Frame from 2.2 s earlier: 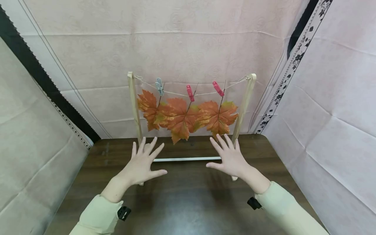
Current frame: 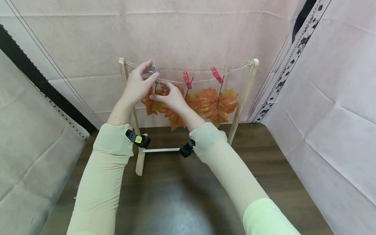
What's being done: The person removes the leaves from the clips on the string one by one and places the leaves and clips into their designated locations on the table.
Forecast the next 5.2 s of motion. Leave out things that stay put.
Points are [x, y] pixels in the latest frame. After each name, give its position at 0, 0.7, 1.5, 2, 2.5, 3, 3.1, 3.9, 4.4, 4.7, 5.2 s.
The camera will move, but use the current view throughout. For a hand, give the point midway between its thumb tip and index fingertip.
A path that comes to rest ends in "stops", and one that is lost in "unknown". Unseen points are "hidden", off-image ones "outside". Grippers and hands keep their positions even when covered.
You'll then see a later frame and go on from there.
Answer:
light blue clothespin: [154, 73] [155, 78] [155, 81] [152, 78] [151, 81] [145, 74] [145, 76] [143, 84] [142, 92] [143, 98] [141, 104]
orange maple leaf: [153, 103] [149, 107] [150, 111] [152, 114] [152, 117] [154, 120] [154, 121] [151, 137] [156, 152] [167, 151] [180, 149]
left hand: [154, 66] [155, 71] [152, 70] [147, 69] [144, 72] [136, 68] [135, 70] [134, 79] [134, 86] [135, 92] [134, 100]
right hand: [154, 88] [152, 92] [154, 95] [156, 99] [154, 102] [155, 106] [155, 107] [150, 127] [156, 138] [167, 137] [181, 134]

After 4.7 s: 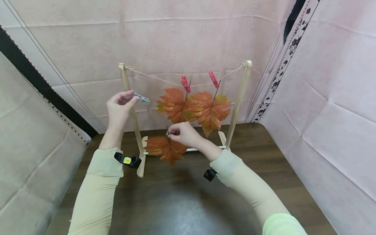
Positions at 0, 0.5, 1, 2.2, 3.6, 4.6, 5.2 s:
light blue clothespin: [143, 99] [141, 106] [141, 116] [141, 154] [143, 181] stops
orange maple leaf: [166, 148] [179, 147] [189, 152] [222, 173] [225, 179] stops
left hand: [135, 94] [135, 101] [136, 111] [136, 151] [138, 181] [137, 160] [146, 129]
right hand: [166, 137] [180, 134] [190, 135] [217, 154] [217, 161] [216, 151] [209, 133]

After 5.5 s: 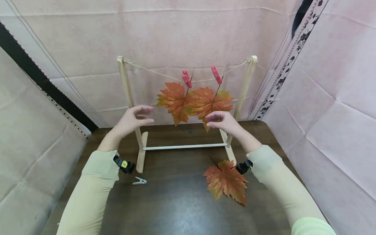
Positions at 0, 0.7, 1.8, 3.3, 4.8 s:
red clothespin: [187, 79] [187, 79] [187, 79] [186, 87] [175, 75]
orange maple leaf: [176, 102] [176, 102] [176, 102] [180, 114] [183, 115]
left hand: [152, 114] [170, 82] [186, 72] [184, 81] [167, 72]
right hand: [205, 121] [195, 96] [187, 87] [184, 97] [186, 101]

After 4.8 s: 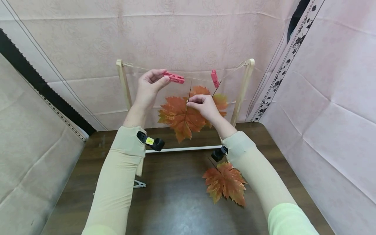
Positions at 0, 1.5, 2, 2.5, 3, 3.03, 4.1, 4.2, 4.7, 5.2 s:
red clothespin: [175, 78] [156, 119] [150, 135] [148, 143] [145, 150] [145, 151] [134, 169] [134, 170] [133, 173] [132, 178]
orange maple leaf: [183, 117] [197, 137] [203, 147] [206, 153] [218, 166] [218, 167] [225, 176] [225, 177] [225, 178] [224, 183]
left hand: [167, 74] [153, 116] [147, 132] [145, 142] [141, 150] [141, 150] [132, 169] [132, 170] [129, 174] [129, 171]
right hand: [186, 103] [200, 118] [206, 127] [208, 133] [215, 144] [215, 144] [220, 157] [219, 157] [219, 155] [220, 150]

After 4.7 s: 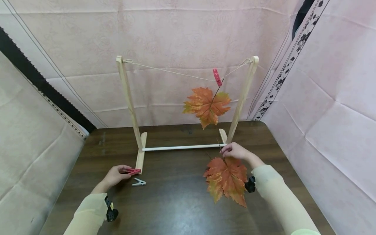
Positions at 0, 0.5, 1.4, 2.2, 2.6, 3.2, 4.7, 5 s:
left hand: [130, 173] [129, 169] [136, 136] [160, 106] [175, 93] [201, 72] [216, 73] [215, 74]
right hand: [221, 154] [222, 149] [222, 129] [222, 110] [222, 103] [220, 91] [213, 95] [213, 94]

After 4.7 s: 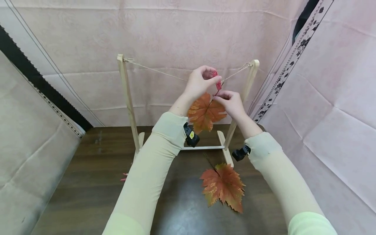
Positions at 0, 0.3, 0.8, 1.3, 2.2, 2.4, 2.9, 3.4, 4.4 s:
red clothespin: [217, 82] [217, 81] [216, 81] [204, 70] [191, 92] [187, 96] [172, 111] [161, 123] [144, 149]
orange maple leaf: [206, 113] [208, 114] [206, 115] [205, 118] [204, 128] [206, 126] [213, 138] [221, 149] [233, 166]
left hand: [217, 75] [215, 76] [213, 75] [198, 66] [185, 87] [182, 91] [168, 106] [158, 121] [140, 148]
right hand: [213, 97] [214, 96] [212, 98] [211, 101] [210, 109] [211, 108] [215, 115] [220, 125] [227, 143]

